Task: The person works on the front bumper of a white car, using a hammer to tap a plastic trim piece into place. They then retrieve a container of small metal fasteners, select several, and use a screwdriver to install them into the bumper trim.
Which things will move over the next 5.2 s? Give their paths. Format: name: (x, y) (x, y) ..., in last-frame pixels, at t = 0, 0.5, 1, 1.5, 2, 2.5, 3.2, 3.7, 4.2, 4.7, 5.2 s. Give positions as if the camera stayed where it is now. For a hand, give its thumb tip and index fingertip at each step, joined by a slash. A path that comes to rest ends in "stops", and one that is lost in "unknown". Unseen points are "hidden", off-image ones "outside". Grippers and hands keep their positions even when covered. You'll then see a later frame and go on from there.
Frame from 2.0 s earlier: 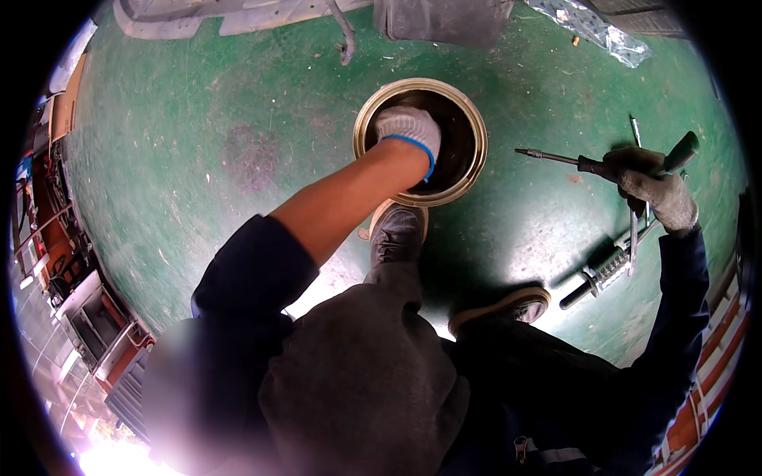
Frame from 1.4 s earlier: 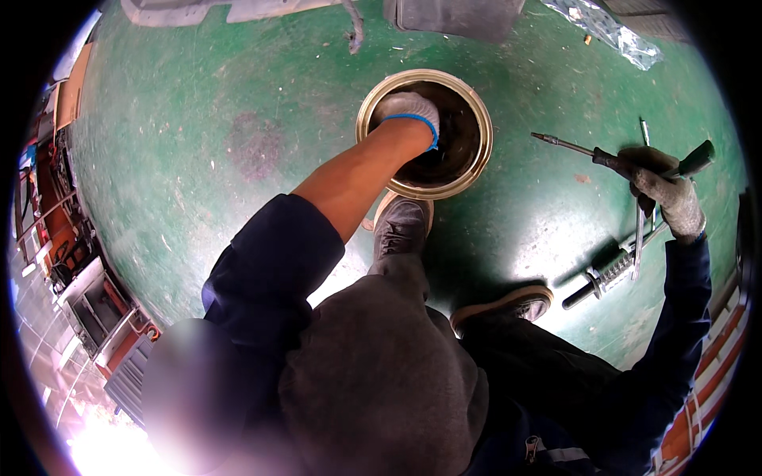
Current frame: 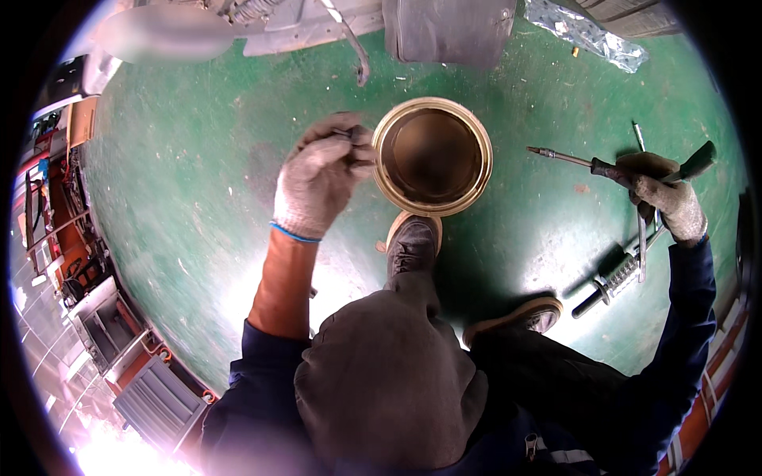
screwdriver and green-handled ratchet bunch: (630, 175) (617, 166) (617, 167) (613, 166) (541, 153) (454, 173) (441, 156) (439, 154) (463, 115) (446, 128) (446, 128)
small metal fastener: (345, 133) (356, 166) hidden hidden hidden hidden hidden hidden hidden hidden hidden
left hand: (339, 143)/(353, 117) (341, 169)/(350, 156) (385, 162)/(378, 137) (393, 176)/(380, 152) (390, 175)/(379, 154) (394, 183)/(379, 155) (388, 180)/(380, 160) (388, 180)/(380, 157) (384, 175)/(380, 157) stops
right hand: (638, 177)/(621, 163) (628, 168)/(612, 156) (629, 170)/(612, 157) (628, 176)/(612, 155) (542, 163)/(539, 144) (474, 168)/(485, 160) (452, 162)/(465, 151) (446, 161)/(462, 152) (468, 136)/(484, 124) (452, 145)/(473, 137) (452, 148)/(469, 141)

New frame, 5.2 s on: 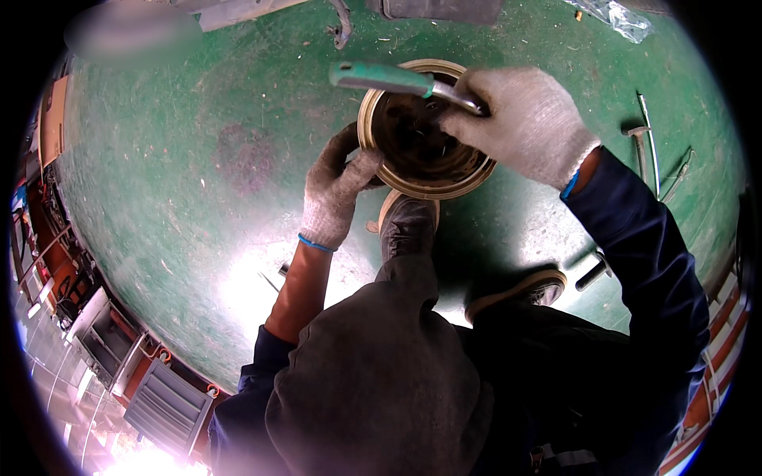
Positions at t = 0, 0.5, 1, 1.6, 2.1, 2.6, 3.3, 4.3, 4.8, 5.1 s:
screwdriver and green-handled ratchet bunch: (446, 93) (457, 78) (463, 68) (461, 80) (463, 74) (446, 119) (447, 98) (442, 87) (439, 86) (458, 64)
right hand: (455, 117)/(473, 108) (477, 106)/(493, 96) (473, 100)/(494, 87) (480, 100)/(499, 84) (474, 103)/(497, 87) (466, 135)/(484, 119) (460, 127)/(482, 112) (460, 118)/(480, 101) (449, 117)/(471, 101) (461, 96)/(491, 83)

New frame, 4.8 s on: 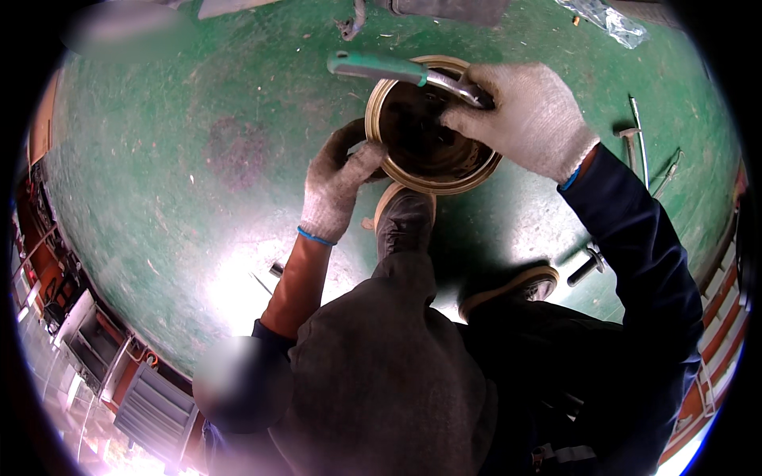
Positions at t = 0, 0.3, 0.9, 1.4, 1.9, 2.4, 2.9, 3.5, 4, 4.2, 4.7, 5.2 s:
screwdriver and green-handled ratchet bunch: (444, 83) (465, 62) (446, 82) (448, 75) (436, 108) (442, 90) (509, 47) (644, 126) (612, 172) (603, 171) (597, 169) (592, 165)
left hand: (377, 144)/(371, 126) (376, 144)/(370, 127) (377, 145)/(371, 127) (374, 145)/(367, 127) (375, 146)/(368, 128) (378, 145)/(371, 127) (374, 142)/(368, 126) (360, 147)/(362, 132) (363, 144)/(368, 131) (360, 144)/(362, 130) (359, 138)/(361, 125) (361, 137)/(362, 125)
right hand: (454, 113)/(474, 99) (468, 94)/(496, 83) (460, 110)/(474, 94) (459, 101)/(480, 88) (460, 123)/(476, 112) (451, 114)/(470, 99) (505, 76)/(520, 66) (661, 129)/(639, 112) (614, 166)/(612, 172) (604, 168)/(603, 173) (596, 166)/(598, 174) (587, 161)/(592, 173)

